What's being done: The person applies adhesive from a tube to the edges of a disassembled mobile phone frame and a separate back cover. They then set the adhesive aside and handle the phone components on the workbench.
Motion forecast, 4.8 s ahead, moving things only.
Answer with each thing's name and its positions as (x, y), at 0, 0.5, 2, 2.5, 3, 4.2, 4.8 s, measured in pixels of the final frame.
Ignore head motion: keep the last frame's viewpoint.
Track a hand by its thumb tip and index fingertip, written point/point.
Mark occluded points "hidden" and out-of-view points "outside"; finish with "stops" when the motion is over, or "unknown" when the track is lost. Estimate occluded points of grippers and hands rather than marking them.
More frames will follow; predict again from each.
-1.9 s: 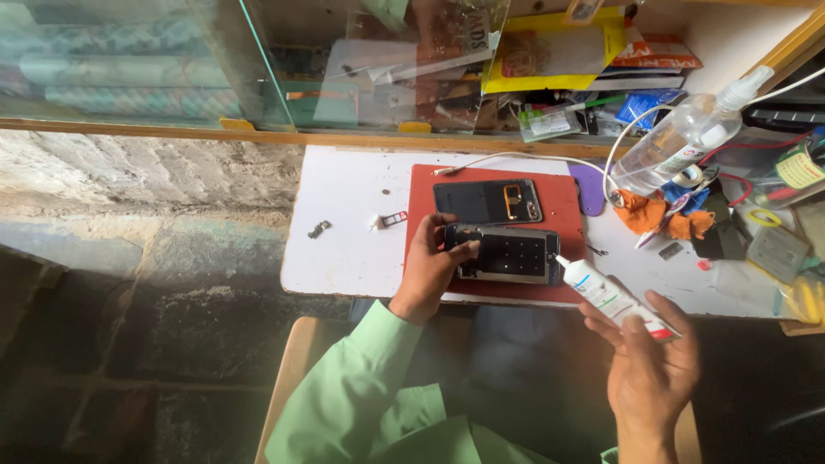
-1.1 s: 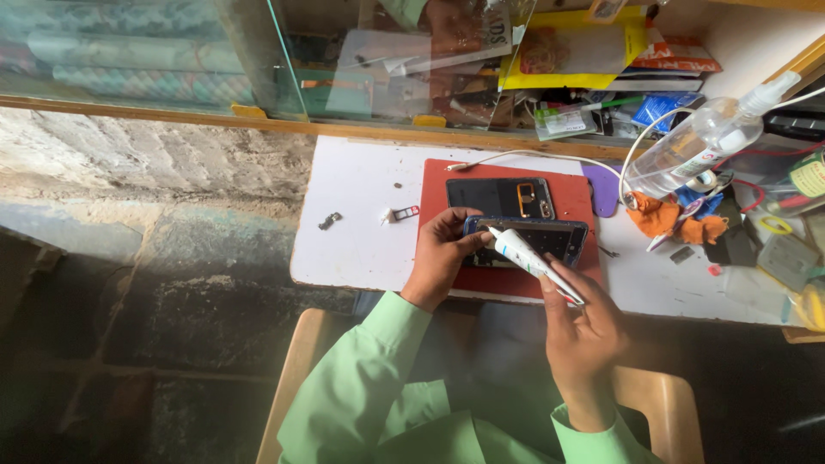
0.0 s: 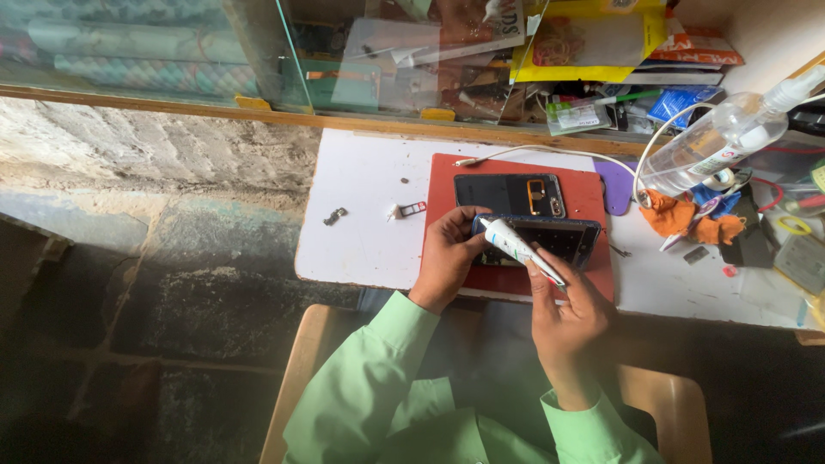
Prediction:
white adhesive tube: (518, 249) (523, 248) (518, 245) (526, 246) (538, 247) (559, 249) (590, 252)
right hand: (532, 270)/(540, 249) (537, 268)/(548, 249) (534, 267)/(543, 247) (543, 267)/(553, 246) (552, 267)/(564, 246) (576, 268)/(585, 252) (605, 270)/(617, 255)

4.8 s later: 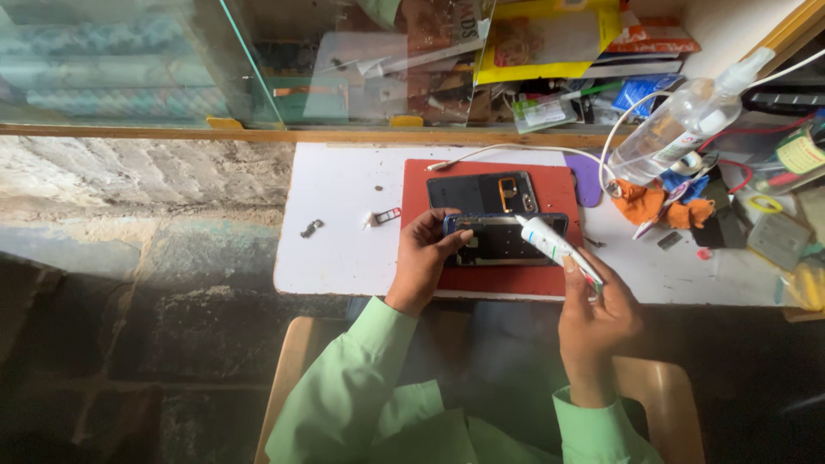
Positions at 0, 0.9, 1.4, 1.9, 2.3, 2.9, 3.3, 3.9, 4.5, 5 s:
white adhesive tube: (556, 247) (551, 249) (611, 261) (560, 248) (564, 245) (578, 250) (556, 247) (575, 248) (592, 249) (602, 251)
right hand: (571, 264)/(582, 249) (566, 266)/(576, 252) (628, 272)/(628, 263) (576, 266)/(587, 254) (578, 261)/(591, 251) (594, 265)/(606, 254) (571, 264)/(583, 250) (589, 264)/(602, 251) (607, 265)/(620, 252) (616, 266)/(631, 252)

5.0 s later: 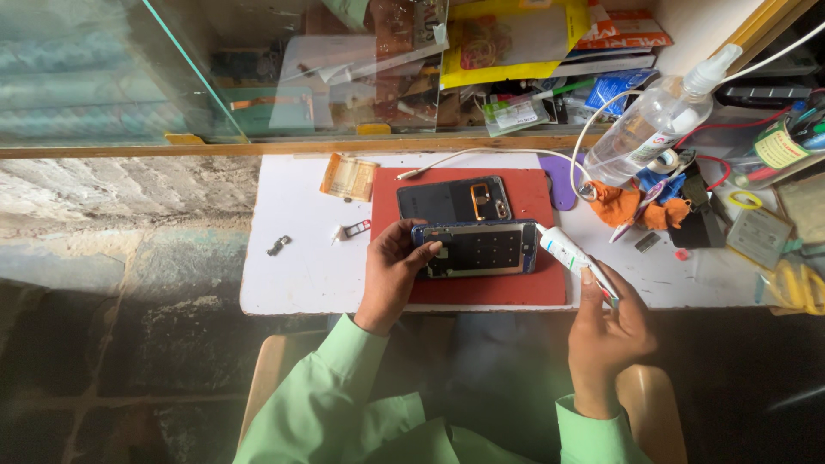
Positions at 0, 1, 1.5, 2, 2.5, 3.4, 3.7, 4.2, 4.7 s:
white adhesive tube: (574, 260) (572, 270) (572, 277) (571, 288) (569, 296) (564, 305) (557, 307) (540, 311) (520, 314)
left hand: (436, 244)/(431, 228) (434, 243)/(429, 227) (434, 242)/(429, 225) (433, 243)/(429, 226) (431, 242)/(429, 223) (397, 219)/(423, 220) (394, 219)/(424, 220) stops
right hand: (588, 275)/(603, 260) (587, 286)/(599, 271) (587, 295)/(598, 280) (588, 306)/(600, 292) (586, 312)/(594, 297) (580, 317)/(591, 303) (574, 321)/(583, 307) (557, 324)/(567, 310) (538, 328)/(548, 312)

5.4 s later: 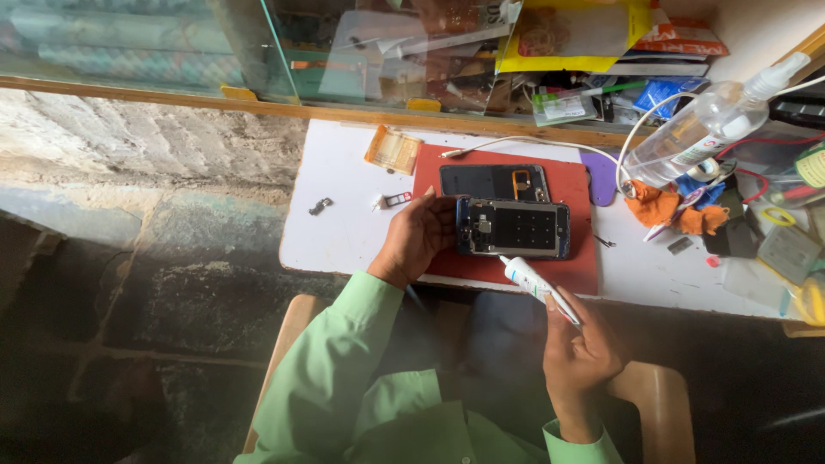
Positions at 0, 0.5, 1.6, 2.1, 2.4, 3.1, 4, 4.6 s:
white adhesive tube: (538, 286) (521, 284) (498, 274) (497, 259) (498, 249) (496, 232) (496, 254) (499, 269)
right hand: (555, 301)/(565, 286) (542, 305)/(551, 284) (515, 291)/(525, 273) (517, 276)/(526, 257) (515, 263)/(524, 245) (512, 247)/(521, 230) (513, 266)/(521, 246) (517, 285)/(525, 265)

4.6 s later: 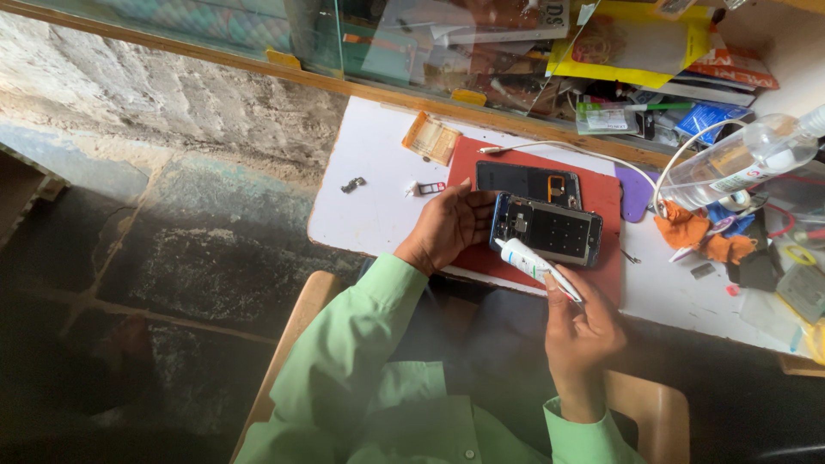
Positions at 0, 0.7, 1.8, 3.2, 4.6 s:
white adhesive tube: (536, 267) (542, 279) (543, 279) (578, 289) (610, 297)
right hand: (553, 285)/(563, 266) (558, 297)/(571, 280) (559, 300)/(571, 282) (591, 305)/(604, 291) (623, 311)/(637, 302)

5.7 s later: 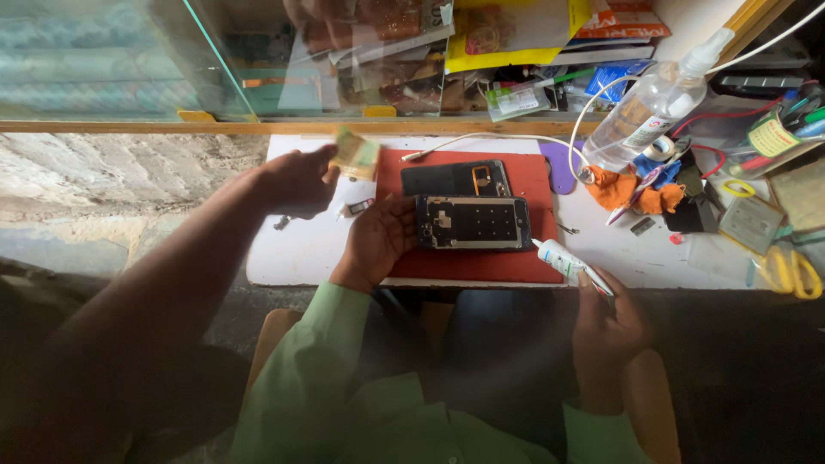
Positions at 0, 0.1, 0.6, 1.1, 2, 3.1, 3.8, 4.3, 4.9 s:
white adhesive tube: (571, 267) (571, 263) (486, 225) (452, 222) (484, 220) (526, 222) (560, 228) (570, 229) (571, 243)
left hand: (390, 196)/(425, 199) (393, 202)/(427, 198) (434, 232)/(431, 196) stops
right hand: (587, 278)/(594, 269) (585, 274)/(593, 264) (502, 238)/(509, 228) (466, 232)/(472, 217) (500, 229)/(510, 216) (541, 234)/(552, 221) (575, 238)/(583, 226) (585, 240)/(594, 228) (585, 255)/(594, 242)

